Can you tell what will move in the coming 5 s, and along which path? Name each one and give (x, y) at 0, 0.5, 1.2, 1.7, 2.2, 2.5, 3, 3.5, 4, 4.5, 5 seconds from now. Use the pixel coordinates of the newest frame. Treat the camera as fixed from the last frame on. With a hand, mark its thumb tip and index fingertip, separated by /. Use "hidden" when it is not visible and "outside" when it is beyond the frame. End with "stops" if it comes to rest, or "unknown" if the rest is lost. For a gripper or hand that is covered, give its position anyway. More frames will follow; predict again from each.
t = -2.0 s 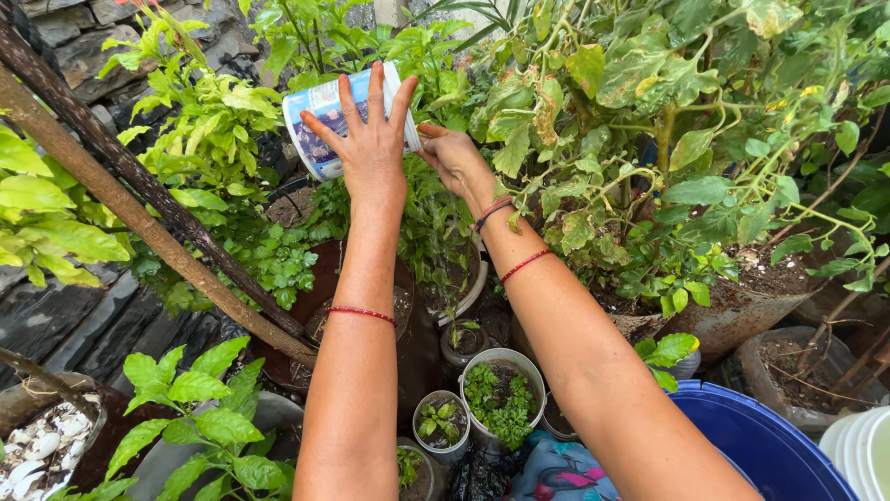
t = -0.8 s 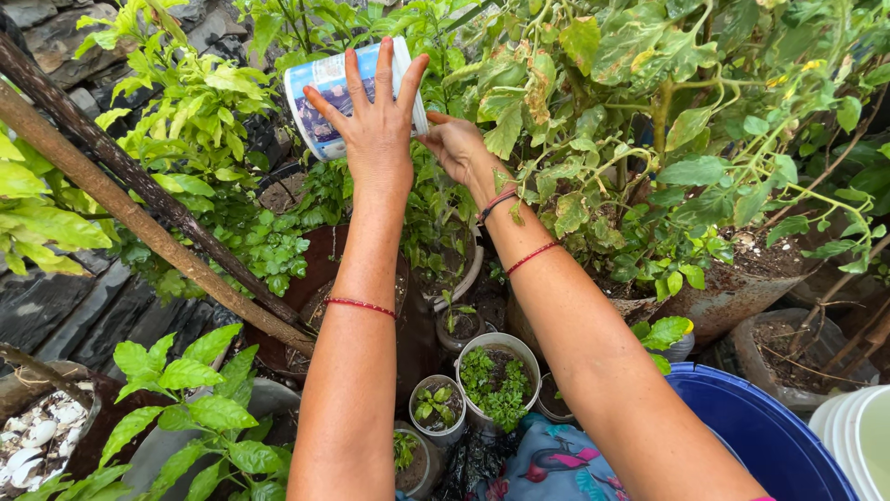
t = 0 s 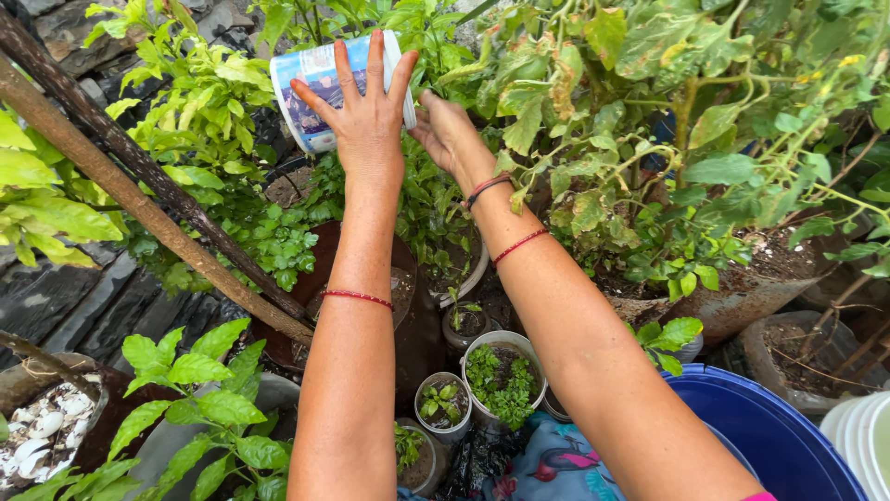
small white paint tub with blue label: (341, 90) (326, 86) (326, 73) (322, 82) (308, 70) (307, 71) (328, 70) (318, 72) (323, 72) (328, 80) (387, 176)
left hand: (374, 110)/(409, 49) (357, 106)/(391, 39) (369, 97)/(402, 33) (350, 119)/(385, 28) (351, 94)/(382, 21) (342, 92)/(382, 25) (361, 93)/(401, 15) (351, 96)/(388, 24) (357, 98)/(401, 27) (357, 106)/(393, 24) (424, 210)/(406, 121)
right hand: (421, 96)/(406, 97) (416, 99)/(404, 101) (414, 94)/(401, 99) (425, 96)/(411, 96) (390, 88)/(378, 85) (405, 95)/(396, 89) (420, 106)/(408, 102) (408, 98)/(394, 92) (422, 104)/(410, 101) (421, 104)/(410, 97) (449, 160)/(441, 141)

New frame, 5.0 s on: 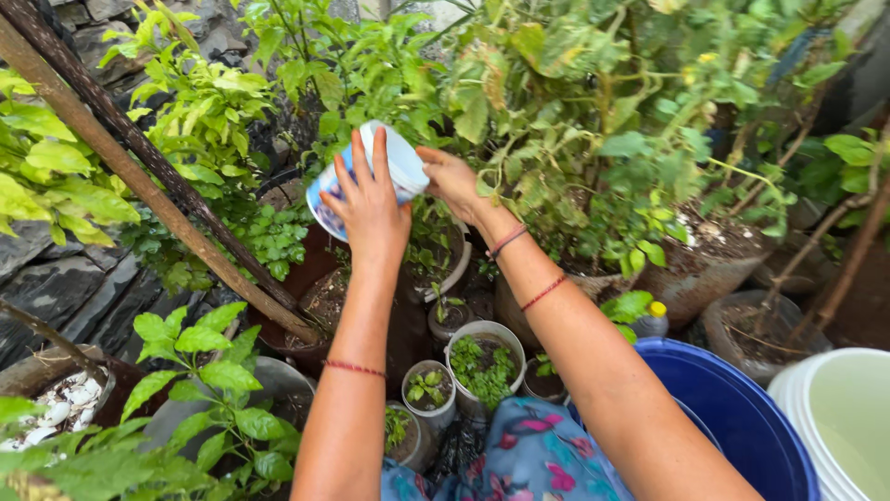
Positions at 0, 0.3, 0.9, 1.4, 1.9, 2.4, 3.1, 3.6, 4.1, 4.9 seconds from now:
small white paint tub with blue label: (367, 181) (433, 251) (650, 399) (646, 473) (668, 447) (692, 397) (448, 307) (358, 228) (321, 146) (315, 86)
left hand: (400, 208)/(379, 129) (474, 279)/(443, 213) (677, 423)/(636, 343) (657, 466)/(618, 400) (676, 455)/(646, 389) (700, 439)/(656, 360) (466, 328)/(429, 284) (405, 255)/(370, 189) (350, 165)/(355, 107) (334, 103)/(352, 39)
right hand: (423, 167)/(417, 151) (473, 238)/(464, 226) (645, 389)/(647, 377) (630, 426)/(630, 424) (651, 398)/(654, 395) (658, 381)/(666, 378) (458, 321)/(449, 304) (439, 208)/(437, 185) (398, 163)/(391, 144) (389, 109)/(387, 100)

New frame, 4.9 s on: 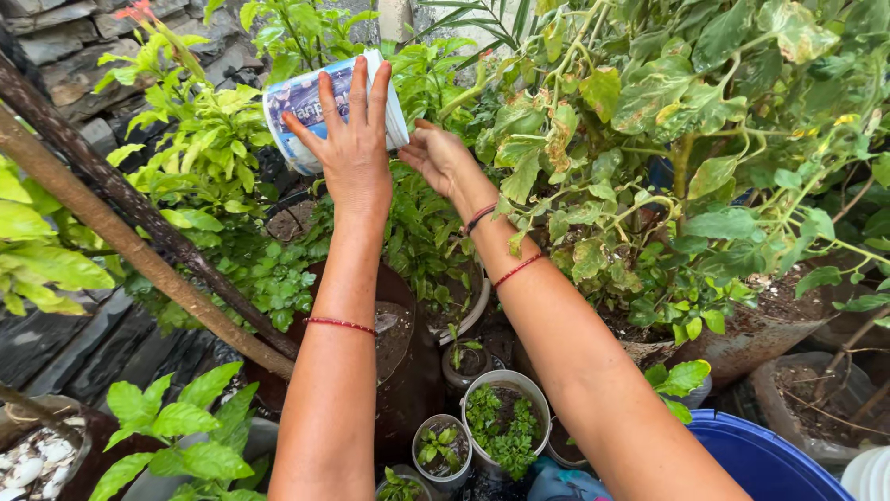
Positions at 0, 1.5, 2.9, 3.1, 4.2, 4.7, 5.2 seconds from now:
small white paint tub with blue label: (335, 114) (322, 102) (288, 122) (270, 134) (211, 184) stops
left hand: (356, 133)/(382, 62) (344, 130)/(375, 49) (313, 156)/(341, 70) (301, 159)/(326, 79) (257, 207)/(276, 124) stops
right hand: (415, 136)/(413, 124) (406, 138)/(398, 126) (385, 148)/(374, 149) (375, 160)/(362, 155) (345, 202)/(331, 192) (330, 200)/(314, 191) (347, 203)/(333, 190)

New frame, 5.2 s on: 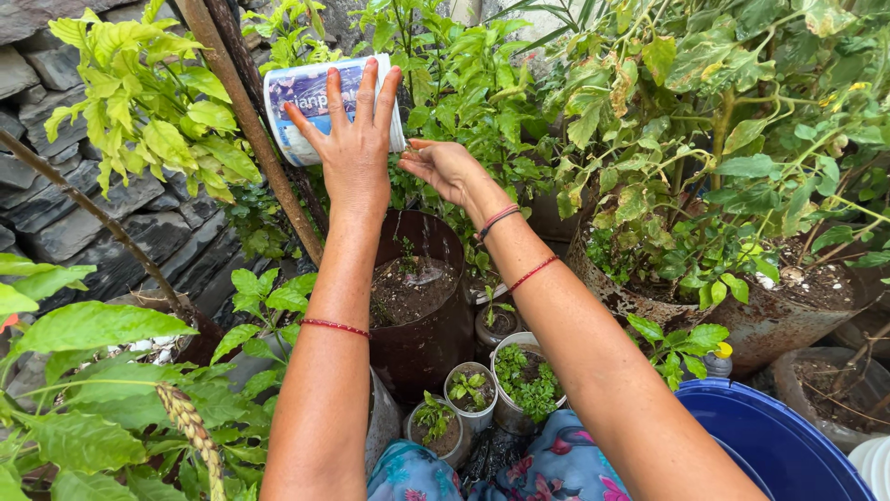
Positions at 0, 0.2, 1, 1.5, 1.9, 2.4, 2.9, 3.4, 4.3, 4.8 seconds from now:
left hand: (366, 133)/(392, 66) (363, 132)/(392, 67) (369, 139)/(392, 66) (365, 132)/(393, 60) (360, 128)/(390, 52) (361, 134)/(391, 52) (366, 133)/(390, 54) (375, 125)/(402, 49) (376, 136)/(403, 60) (376, 141)/(412, 75)

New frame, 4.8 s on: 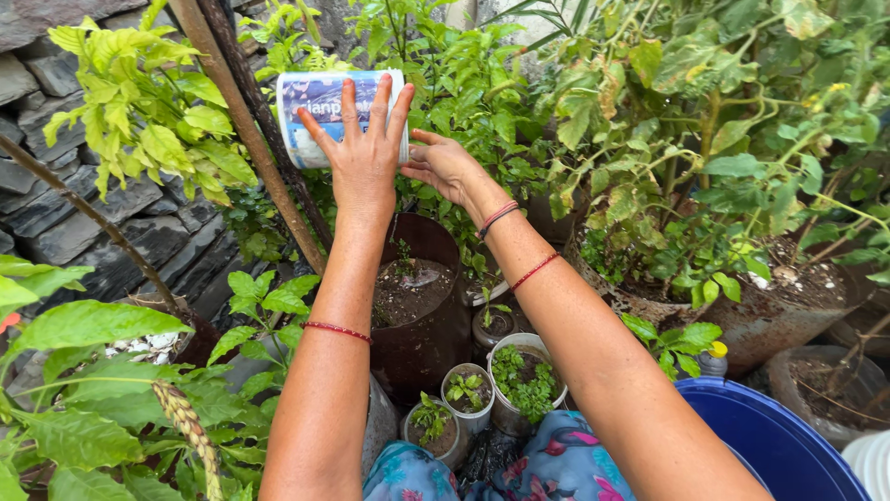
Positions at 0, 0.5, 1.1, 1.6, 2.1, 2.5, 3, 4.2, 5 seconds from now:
small white paint tub with blue label: (342, 118) (412, 187) (611, 347) outside outside outside (739, 443) (367, 227) (336, 180)
left hand: (374, 147)/(408, 82) (439, 210)/(458, 148) (641, 397)/(627, 322) outside/(700, 431) outside/(675, 481) outside/(673, 463) outside/(695, 431) (394, 256)/(405, 197) (361, 205)/(389, 143)
right hand: (413, 152)/(412, 133) (455, 185)/(444, 176) (623, 362)/(614, 329) (712, 441)/(701, 433) (713, 442)/(710, 442) (693, 443)/(687, 438) (724, 422)/(717, 410) (427, 238)/(424, 205) (409, 201)/(401, 179)

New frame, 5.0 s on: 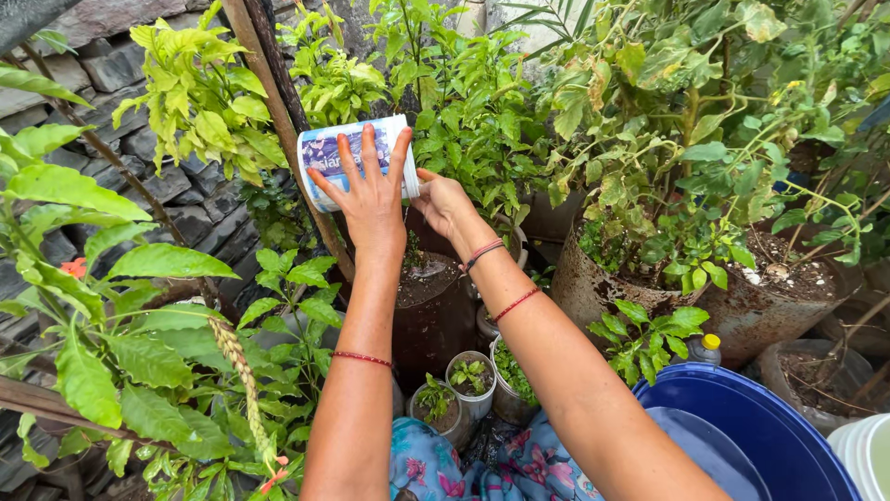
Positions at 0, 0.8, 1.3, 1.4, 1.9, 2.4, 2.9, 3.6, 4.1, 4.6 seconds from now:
small white paint tub with blue label: (357, 163) (357, 159) (344, 165) (338, 167) (325, 175) (324, 172) (329, 164) (362, 154) (371, 144) (375, 135)
left hand: (378, 187)/(406, 129) (379, 179)/(405, 123) (369, 185)/(396, 128) (365, 184)/(391, 128) (352, 193)/(375, 135) (356, 187)/(378, 130) (367, 179)/(384, 123) (391, 175)/(414, 118) (400, 164)/(422, 109) (402, 155)/(427, 100)
right hand: (421, 190)/(414, 170) (428, 166)/(424, 156) (413, 165)/(395, 169) (410, 166)/(392, 171) (405, 175)/(387, 175) (406, 177)/(390, 177) (409, 174)/(393, 173) (429, 169)/(413, 166) (434, 162)/(419, 160) (437, 154)/(423, 153)

